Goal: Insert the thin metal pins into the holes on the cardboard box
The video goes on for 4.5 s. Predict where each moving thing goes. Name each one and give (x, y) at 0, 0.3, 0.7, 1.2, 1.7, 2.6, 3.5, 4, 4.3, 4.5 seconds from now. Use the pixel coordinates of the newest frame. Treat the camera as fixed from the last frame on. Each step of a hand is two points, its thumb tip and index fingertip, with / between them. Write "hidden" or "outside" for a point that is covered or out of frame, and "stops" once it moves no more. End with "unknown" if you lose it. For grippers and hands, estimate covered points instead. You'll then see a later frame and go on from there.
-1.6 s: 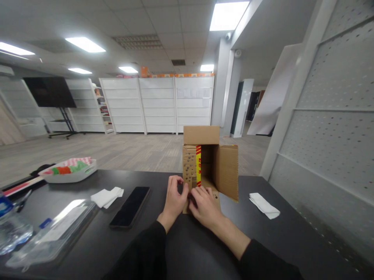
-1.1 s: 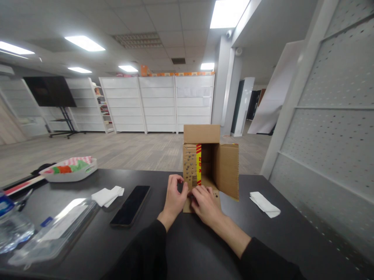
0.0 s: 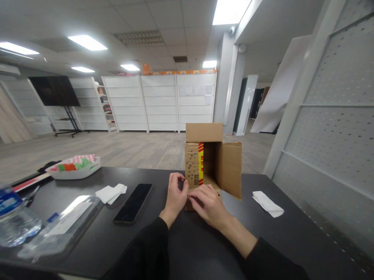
thin metal pin: (189, 197) (186, 207) hidden hidden hidden hidden (188, 222) stops
right hand: (191, 198)/(188, 198) (189, 208)/(187, 210) (187, 220)/(186, 221) (182, 234)/(185, 231) (183, 234)/(186, 230) (187, 233)/(187, 231) (196, 198)/(193, 192) (197, 198)/(195, 197) stops

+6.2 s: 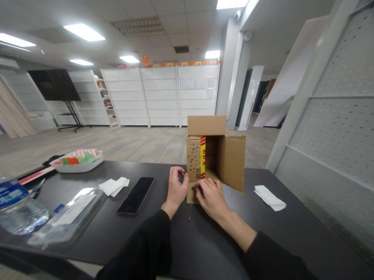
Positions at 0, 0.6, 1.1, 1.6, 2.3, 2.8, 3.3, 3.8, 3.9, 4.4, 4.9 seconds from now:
thin metal pin: (196, 187) (195, 188) (193, 192) (191, 205) hidden hidden hidden hidden hidden hidden (194, 215)
right hand: (199, 188)/(197, 191) (201, 191)/(195, 191) (197, 191)/(194, 192) (196, 204)/(191, 206) (195, 214)/(189, 216) (194, 219)/(189, 221) (195, 222)/(189, 222) (192, 223)/(190, 222) (193, 223)/(190, 222) (194, 225)/(191, 223) (193, 203)/(192, 205)

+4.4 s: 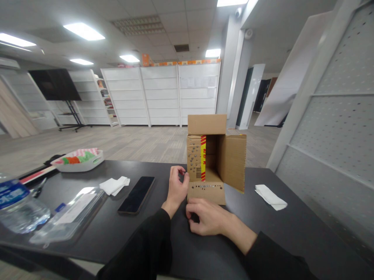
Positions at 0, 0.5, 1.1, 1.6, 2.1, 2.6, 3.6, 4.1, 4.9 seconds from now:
right hand: (195, 224)/(191, 222) (193, 202)/(193, 205) (198, 192)/(197, 190) (199, 192)/(198, 191) (198, 191)/(198, 191) (200, 190)/(200, 190) (203, 188)/(201, 189) (203, 187)/(201, 189) (201, 190)/(199, 191)

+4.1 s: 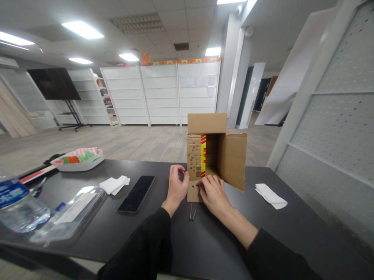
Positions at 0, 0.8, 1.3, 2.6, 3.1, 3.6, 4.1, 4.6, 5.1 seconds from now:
thin metal pin: (198, 184) (196, 185) (196, 186) (194, 193) (194, 199) hidden hidden hidden hidden
right hand: (203, 186)/(201, 188) (201, 189)/(199, 190) (204, 191)/(198, 190) (195, 194)/(195, 197) (200, 200)/(197, 202) (198, 211)/(196, 212) (198, 220)/(196, 219) (198, 221)/(195, 220) (196, 206)/(194, 207)

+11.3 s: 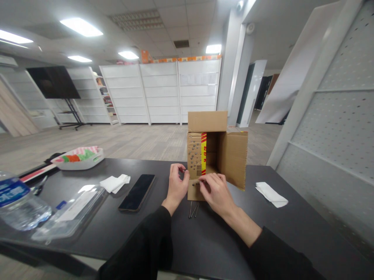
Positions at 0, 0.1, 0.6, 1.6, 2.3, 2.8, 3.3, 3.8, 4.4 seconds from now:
thin metal pin: (199, 181) (198, 183) (195, 194) (193, 204) hidden hidden hidden hidden hidden
right hand: (202, 183)/(199, 183) (202, 184)/(199, 185) (198, 195)/(195, 198) (198, 206)/(194, 207) (199, 214)/(194, 213) stops

